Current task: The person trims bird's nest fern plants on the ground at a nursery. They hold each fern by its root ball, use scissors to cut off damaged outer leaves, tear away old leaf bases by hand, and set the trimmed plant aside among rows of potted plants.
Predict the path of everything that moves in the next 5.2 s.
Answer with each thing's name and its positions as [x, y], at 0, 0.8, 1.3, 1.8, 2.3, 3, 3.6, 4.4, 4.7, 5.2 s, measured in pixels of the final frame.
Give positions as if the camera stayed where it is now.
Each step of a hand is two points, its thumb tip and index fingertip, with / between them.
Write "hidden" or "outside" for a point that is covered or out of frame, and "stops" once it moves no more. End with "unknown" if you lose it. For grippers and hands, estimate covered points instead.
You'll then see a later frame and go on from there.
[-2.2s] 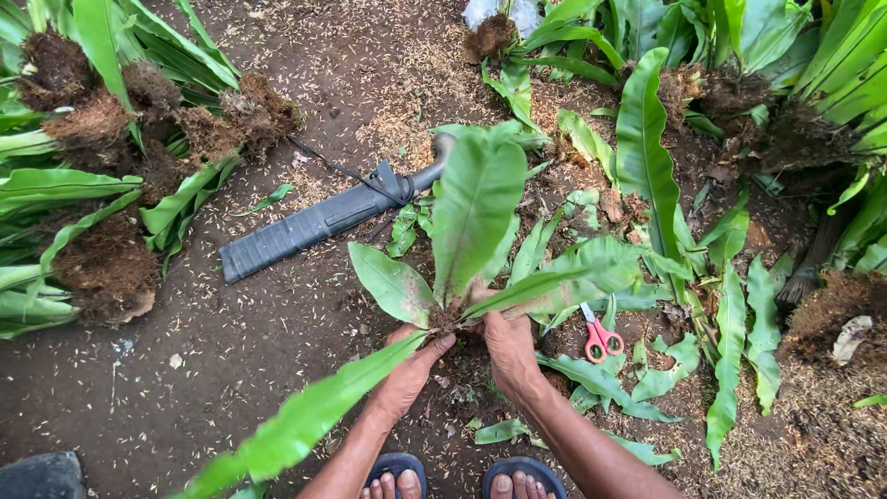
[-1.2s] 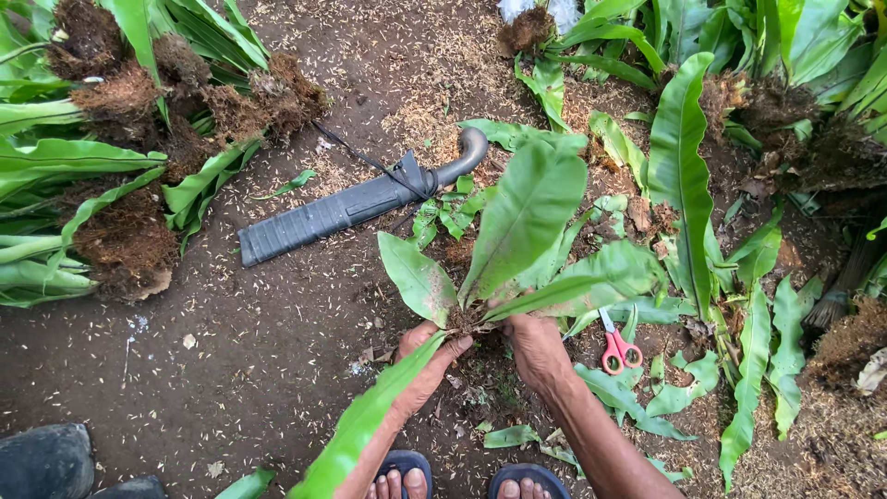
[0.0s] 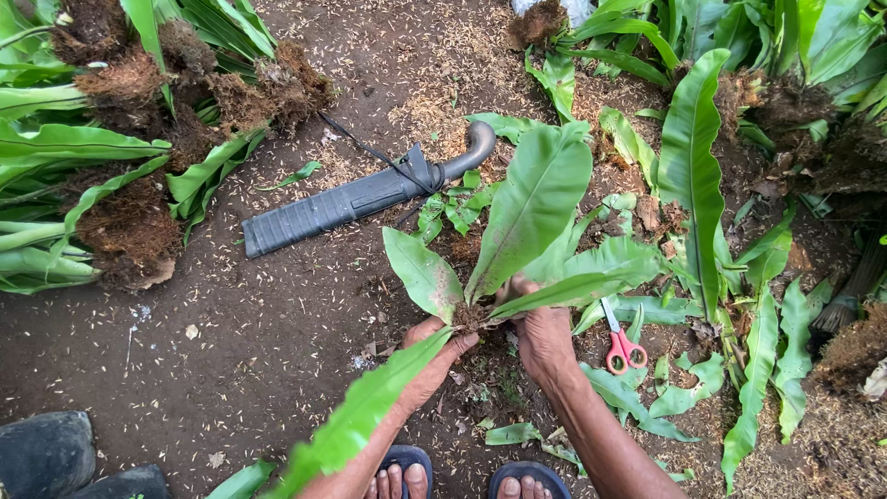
small bird's nest fern: [474, 288] [469, 288] [471, 289] [470, 288] [457, 282] [463, 290] [461, 289] [465, 288] [455, 282] [470, 274]
left hand: [475, 341]/[463, 337] [475, 336]/[461, 331] [473, 340]/[462, 334] [473, 339]/[460, 337] [468, 331]/[460, 309] [468, 337]/[464, 322] [464, 334]/[458, 315] [465, 333]/[458, 316] [462, 331]/[455, 315] [509, 327]/[500, 290]
right hand: [519, 281]/[518, 286] [511, 296]/[509, 290] [510, 293]/[507, 290] [523, 282]/[516, 278] [506, 305]/[505, 303] [502, 315]/[493, 316] [504, 306]/[497, 305] [509, 310]/[502, 300] [542, 292]/[539, 293] [528, 300]/[509, 289]

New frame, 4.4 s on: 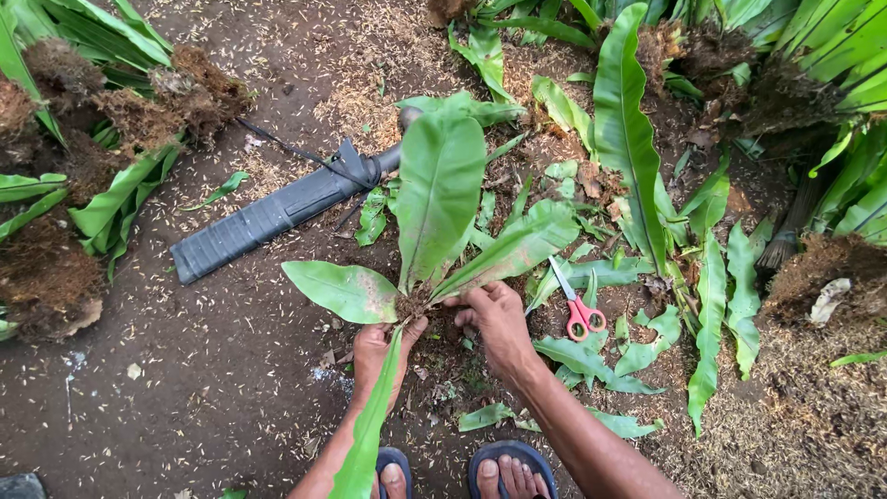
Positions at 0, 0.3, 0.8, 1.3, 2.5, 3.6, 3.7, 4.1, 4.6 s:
small bird's nest fern: [419, 277] [407, 272] [414, 263] [478, 210] [457, 168] [368, 260] [336, 238] [381, 269] [396, 274]
left hand: [425, 322]/[416, 306] [422, 321]/[414, 305] [458, 311]/[446, 275] [501, 274]/[449, 255] [471, 250]/[453, 220] [402, 310]/[381, 285] [390, 302]/[364, 277] [403, 323]/[373, 288] [434, 344]/[385, 291]
right hand: [465, 292]/[458, 283] [495, 269]/[493, 271] [478, 281]/[459, 271] [581, 242]/[564, 233] [570, 192]/[550, 198] [633, 190]/[596, 184] [587, 223]/[568, 208] [490, 267]/[482, 263] [515, 250]/[488, 262]

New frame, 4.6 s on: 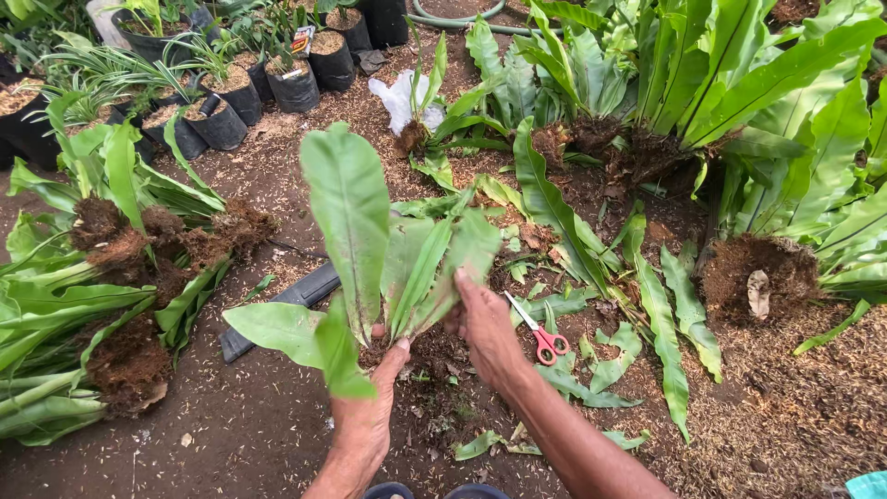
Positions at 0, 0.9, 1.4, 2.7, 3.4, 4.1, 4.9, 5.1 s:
small bird's nest fern: [374, 305] [345, 326] [375, 330] [416, 213] [418, 252] [424, 263] [423, 271] [429, 269]
red-handled scissors: [541, 335] [440, 332] [475, 289] [440, 152] [448, 221] [461, 251] [462, 219] [460, 209]
left hand: [404, 348]/[365, 315] [380, 347]/[367, 327] [398, 369]/[393, 375] [423, 204]/[425, 189] [428, 250]/[431, 220] [429, 258]/[436, 246] [428, 263]/[437, 237] [433, 266]/[441, 238]
right hand: [462, 277]/[449, 295] [442, 333]/[447, 344] [450, 294]/[449, 300] [461, 169]/[458, 154] [467, 224]/[457, 211] [481, 241]/[464, 234] [479, 230]/[468, 220] [480, 222]/[472, 213]

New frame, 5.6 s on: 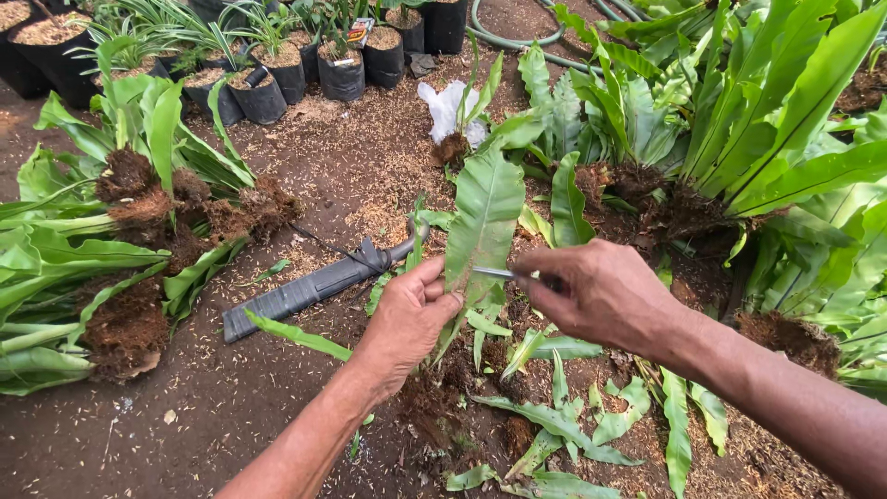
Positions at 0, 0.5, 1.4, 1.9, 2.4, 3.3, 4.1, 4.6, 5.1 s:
small bird's nest fern: [457, 298] [455, 303] [482, 254] [448, 292] [465, 304] [465, 313] [466, 309] [462, 307] [454, 304]
red-handled scissors: [509, 274] [511, 259] [549, 220] [492, 284] [493, 303] [513, 257] [504, 263] [502, 256] [495, 274]
left hand: [462, 300]/[470, 256] [463, 301]/[475, 270] [497, 295]/[499, 270] [457, 300]/[454, 302] [475, 321]/[472, 313] [470, 334]/[464, 289] [471, 321]/[465, 277] [470, 323]/[475, 284] [460, 315]/[467, 290]
right hand: [533, 274]/[516, 256] [534, 271]/[518, 259] [510, 244]/[502, 232] [507, 287]/[516, 286] [505, 296]/[518, 298] [519, 273]/[522, 259] [510, 281]/[501, 268] [518, 283]/[496, 264] [515, 293]/[493, 278]

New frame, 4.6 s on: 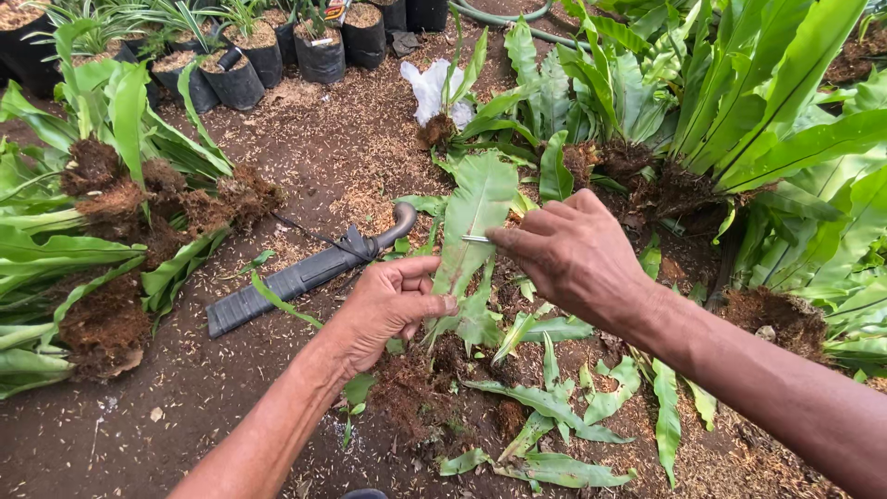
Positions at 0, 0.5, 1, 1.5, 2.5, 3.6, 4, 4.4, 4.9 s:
small bird's nest fern: [446, 294] [439, 290] [434, 289] [444, 291] [434, 292] [451, 284] [414, 302] [387, 307] [380, 318]
red-handled scissors: [484, 240] [478, 258] [476, 259] [469, 271] [497, 235] [558, 378] stops
left hand: [454, 310]/[459, 270] [445, 301]/[451, 275] [445, 299]/[448, 276] [447, 307]/[447, 265] [438, 307]/[435, 257] [433, 324]/[452, 329] [441, 335]/[431, 310] [414, 339]/[406, 330] [404, 354]/[402, 352]
right hand: [502, 267]/[480, 248] [500, 278]/[477, 263] [502, 277]/[486, 253] [495, 278]/[481, 254] [506, 264]/[501, 243] [475, 262]/[462, 254] [447, 321]/[447, 324] [563, 250]/[533, 268] [466, 311]/[468, 310]

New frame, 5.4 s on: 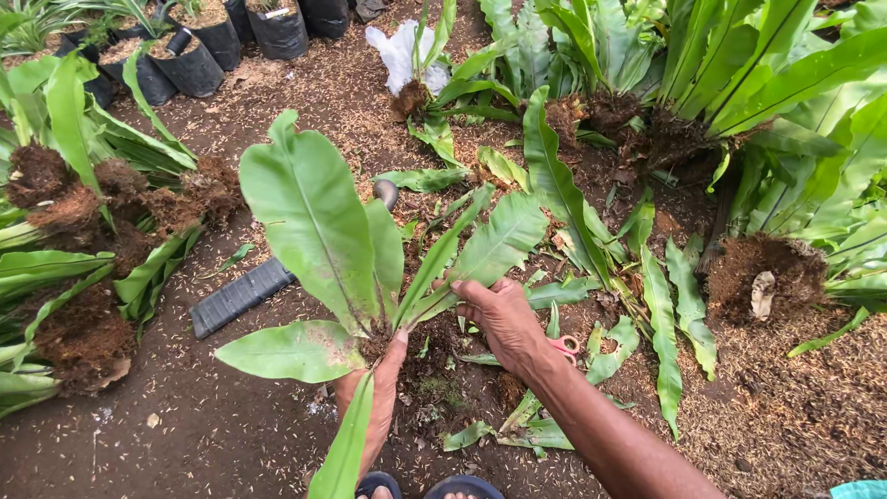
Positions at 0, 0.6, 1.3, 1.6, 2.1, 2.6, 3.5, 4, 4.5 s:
small bird's nest fern: [371, 308] [374, 313] [365, 319] [371, 318] [381, 319] [392, 322] [389, 316] [392, 320] [398, 325]
left hand: [403, 335]/[381, 311] [406, 341]/[389, 319] [392, 348]/[378, 329] [396, 346]/[385, 330] [409, 341]/[391, 320] [418, 349]/[411, 322] [410, 346]/[405, 329] [414, 347]/[402, 338] [418, 354]/[404, 342]
right hand: [461, 284]/[451, 275] [471, 276]/[456, 282] [508, 250]/[490, 256] [491, 244]/[479, 259] [452, 300]/[432, 318] [431, 316]/[423, 328] [424, 335]/[415, 331] [431, 327]/[427, 334] [447, 318]/[439, 328]

